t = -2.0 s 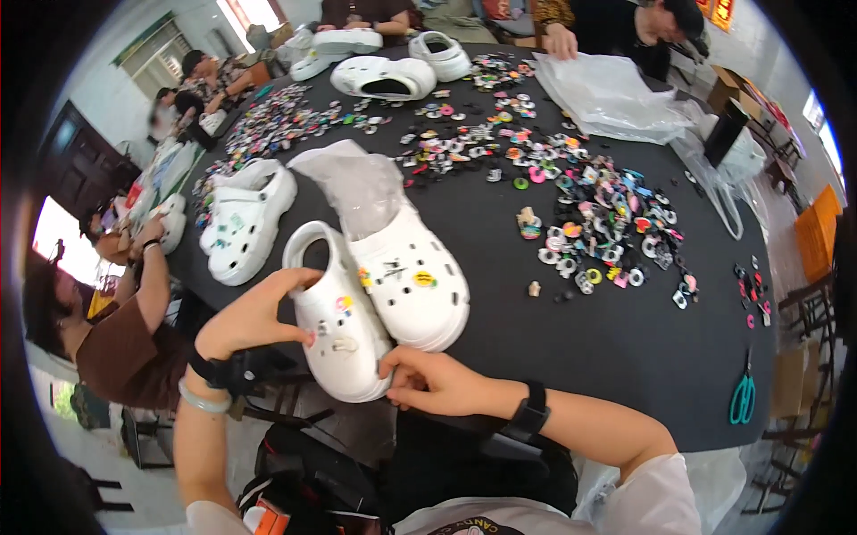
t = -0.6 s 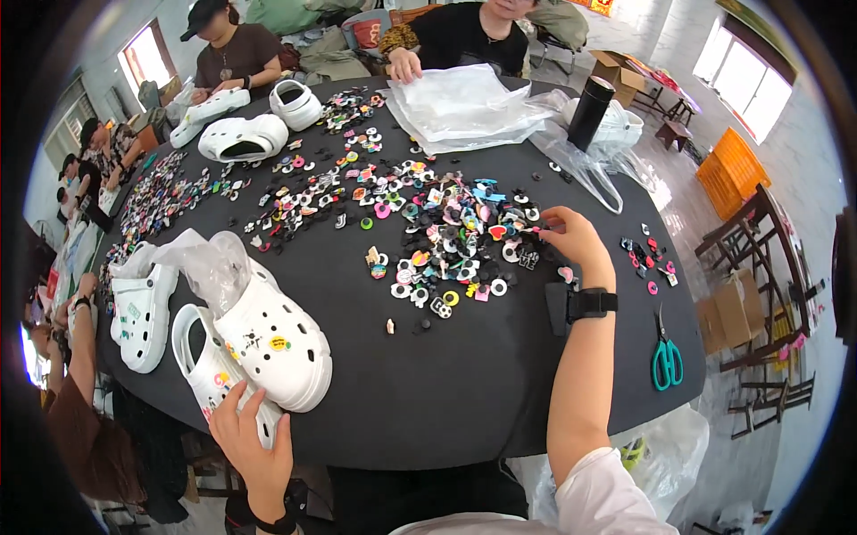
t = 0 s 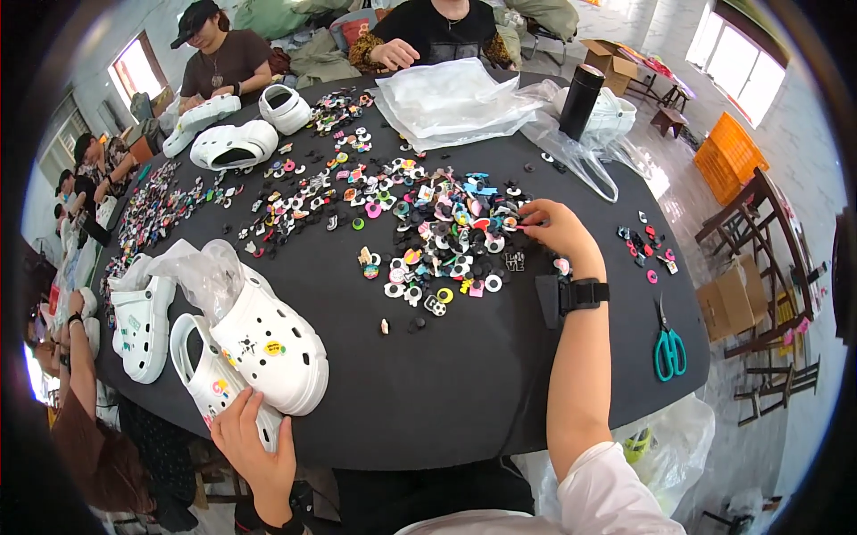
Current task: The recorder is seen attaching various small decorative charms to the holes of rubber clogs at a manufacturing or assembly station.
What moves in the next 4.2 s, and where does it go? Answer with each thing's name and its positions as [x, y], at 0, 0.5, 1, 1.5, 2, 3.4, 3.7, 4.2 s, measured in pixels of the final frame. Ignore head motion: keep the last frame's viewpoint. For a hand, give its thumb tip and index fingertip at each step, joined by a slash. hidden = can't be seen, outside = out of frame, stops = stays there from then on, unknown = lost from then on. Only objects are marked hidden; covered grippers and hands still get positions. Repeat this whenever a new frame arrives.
small red charm: hidden hidden hidden hidden hidden [450, 225] [401, 263] [320, 439]
left hand: [283, 423]/[255, 399] [282, 424]/[255, 397] [286, 423]/[256, 397] [287, 423]/[257, 397] [287, 425]/[258, 397] [291, 424]/[259, 398] [284, 426]/[263, 405] [325, 440]/[305, 426]
right hand: [524, 231]/[521, 213] [514, 225]/[513, 211] [485, 231]/[489, 225] [466, 283]/[463, 266] [453, 231]/[448, 229] [450, 233]/[440, 222] [413, 271]/[398, 249] [316, 426]/[289, 411]

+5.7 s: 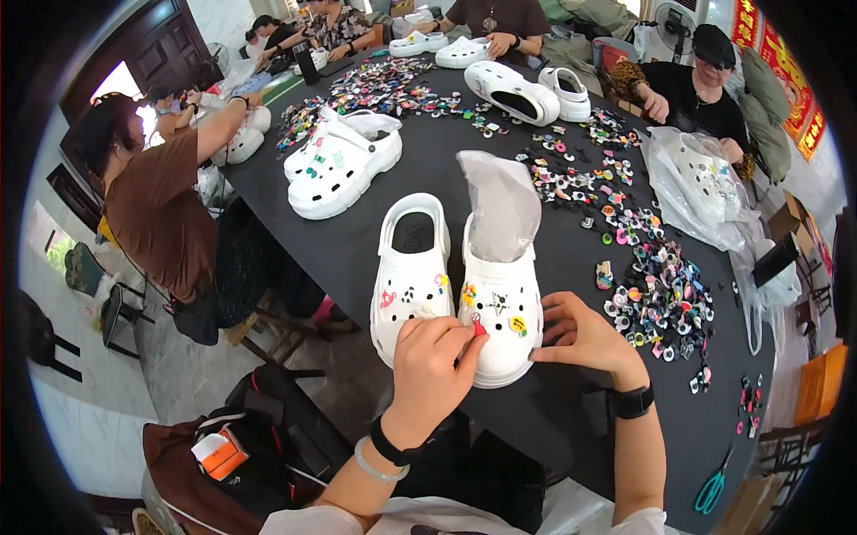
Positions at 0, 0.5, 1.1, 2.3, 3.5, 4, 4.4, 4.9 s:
small red charm: [478, 326] [481, 325] [478, 320] [483, 318] [523, 287] [521, 283] [523, 286] [407, 196]
left hand: [481, 339]/[470, 334] [474, 339]/[472, 332] [461, 338]/[466, 328] [472, 374]/[476, 339] [491, 394]/[482, 343] [489, 394]/[479, 344] stops
right hand: [532, 359]/[541, 305] [513, 356]/[510, 326] [511, 350]/[497, 326] [508, 377]/[493, 336] [523, 299]/[520, 288] [519, 299]/[519, 293] [514, 310]/[513, 298] [544, 304]/[532, 277]

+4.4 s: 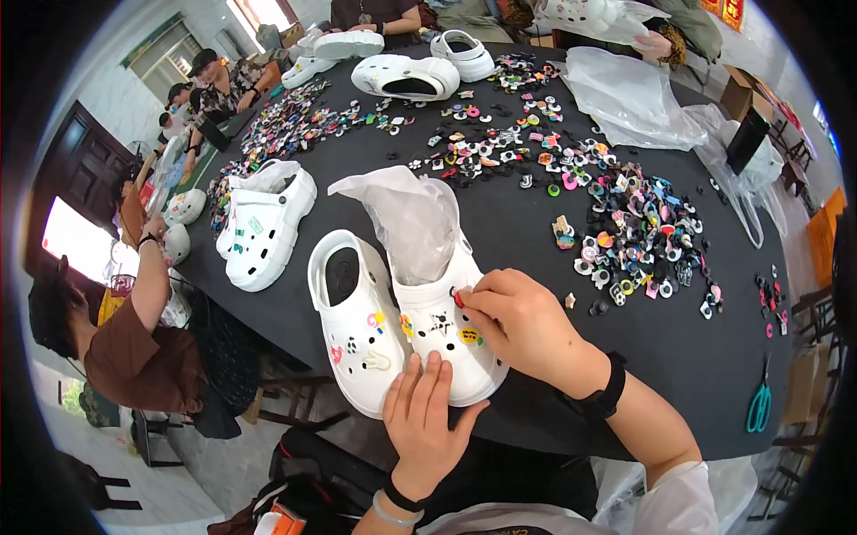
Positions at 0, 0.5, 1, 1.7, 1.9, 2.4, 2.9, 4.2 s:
white clog with charms: [356, 325] [356, 325] [359, 328] [264, 259] [259, 260] [268, 247] [253, 220] [253, 220]
white clog stuffed with plastic: [445, 314] [452, 313] [447, 305] [337, 251] [333, 240] [329, 226] [267, 208] [307, 217]
small red charm: [459, 298] [296, 258] [296, 258] [296, 258] [296, 258] [296, 258] hidden hidden
left hand: [482, 404]/[444, 366] [477, 401]/[441, 363] [414, 407]/[340, 368] [326, 332]/[296, 309] [367, 320]/[350, 285] [349, 292]/[356, 253] [272, 249]/[284, 215] [420, 392]/[425, 349]
right hand: [471, 315]/[466, 303] [502, 296]/[479, 272] [496, 382]/[513, 315] [367, 309]/[398, 258] [378, 294]/[396, 252] [580, 489]/[552, 417] unknown

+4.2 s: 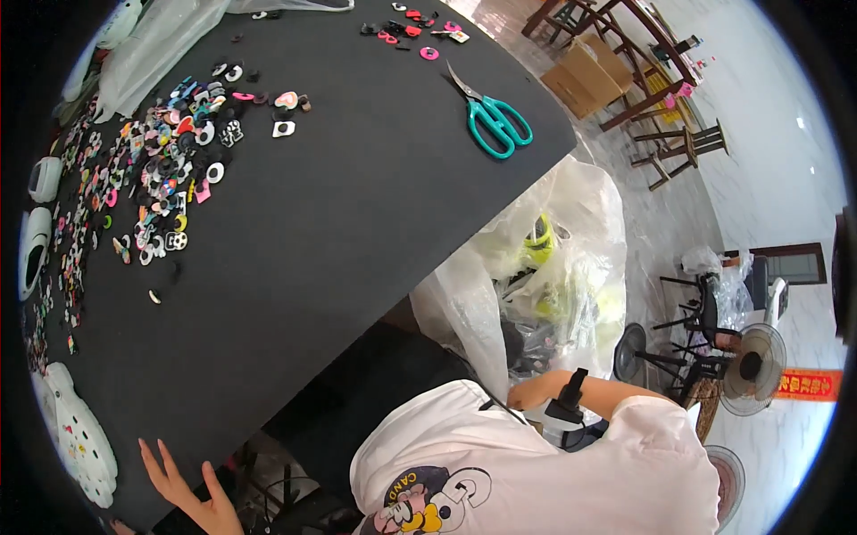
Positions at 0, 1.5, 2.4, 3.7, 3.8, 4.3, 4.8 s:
lime green clog: hidden hidden [424, 267] [115, 448] [103, 438] [107, 439] [124, 469]
lime green clog: hidden hidden [632, 179] [144, 337] [141, 334] [119, 392] [107, 388]
clear plastic shoe bag: hidden [569, 314] [478, 129] [141, 432] [127, 428] [140, 440] [135, 439]
left hand: [193, 463]/[155, 441] [221, 472]/[174, 454] [341, 468]/[271, 449] [125, 500]/[101, 474] [159, 514]/[128, 500] [214, 509]/[173, 523] outside
right hand: [514, 412]/[507, 412] [583, 280]/[593, 278] unknown

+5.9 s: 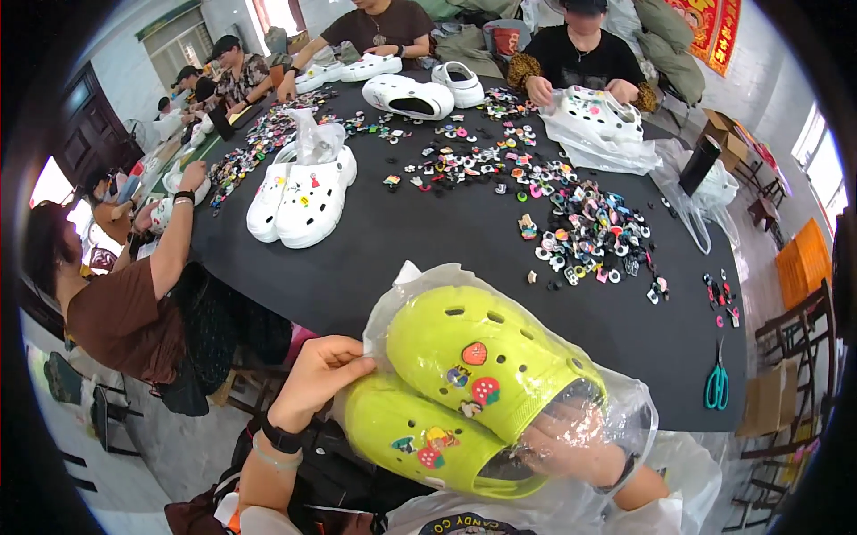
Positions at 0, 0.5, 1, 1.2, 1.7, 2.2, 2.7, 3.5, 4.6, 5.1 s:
lime green clog: [435, 441] [448, 474] [429, 457] [426, 445] [416, 255] [383, 266] stops
lime green clog: [493, 368] [495, 398] [470, 364] [461, 353] [487, 230] [476, 244] stops
clear plastic shoe bag: [489, 395] [347, 377] [309, 400] [263, 397] [289, 376] [265, 404] [299, 371] [363, 405] [442, 445] [365, 413]
left hand: [371, 365]/[377, 356] [189, 360]/[188, 330] [162, 446]/[149, 421] [160, 460]/[142, 442] [182, 432]/[186, 419] [200, 471]/[175, 441] [280, 434]/[271, 417] [368, 429]/[376, 399] [419, 476]/[405, 428] [416, 457]/[386, 417]
right hand: [521, 440]/[507, 419] [529, 470]/[526, 460] [514, 437]/[511, 423] [506, 432]/[509, 414] [464, 254]/[478, 239] [372, 468]/[320, 416] [401, 430]/[377, 409] [409, 457]/[388, 441] [447, 445]/[435, 424] [427, 458]/[410, 433]

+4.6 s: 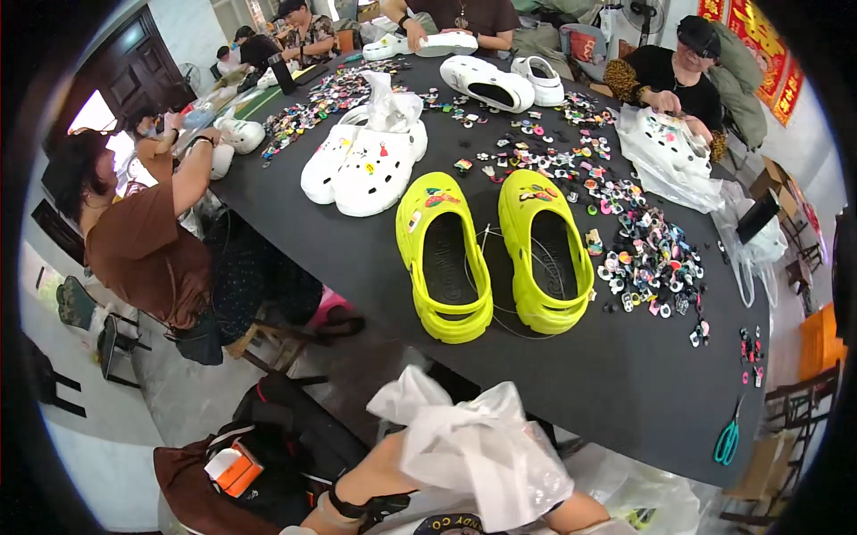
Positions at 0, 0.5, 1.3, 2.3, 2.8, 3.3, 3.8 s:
lime green clog: [443, 254] [443, 254] [443, 254] [435, 237] [440, 248] [443, 249] [437, 238]
lime green clog: [545, 250] [545, 250] [545, 250] [545, 250] [545, 250] [524, 282] [536, 271]
clear plastic shoe bag: [469, 448] [399, 403] [405, 378] [461, 262] [447, 259] [430, 276] [424, 250]
left hand: [437, 474]/[435, 424] [439, 455]/[418, 410] [369, 333]/[386, 301] [433, 292]/[445, 268] [427, 260]/[435, 251] [428, 289]/[429, 272] [404, 248]/[412, 242]
right hand: [475, 449]/[465, 425] [453, 459]/[445, 434] [454, 423]/[431, 410] [434, 314]/[450, 269] [500, 356]/[507, 304] [510, 369]/[525, 345] [499, 356]/[510, 325]

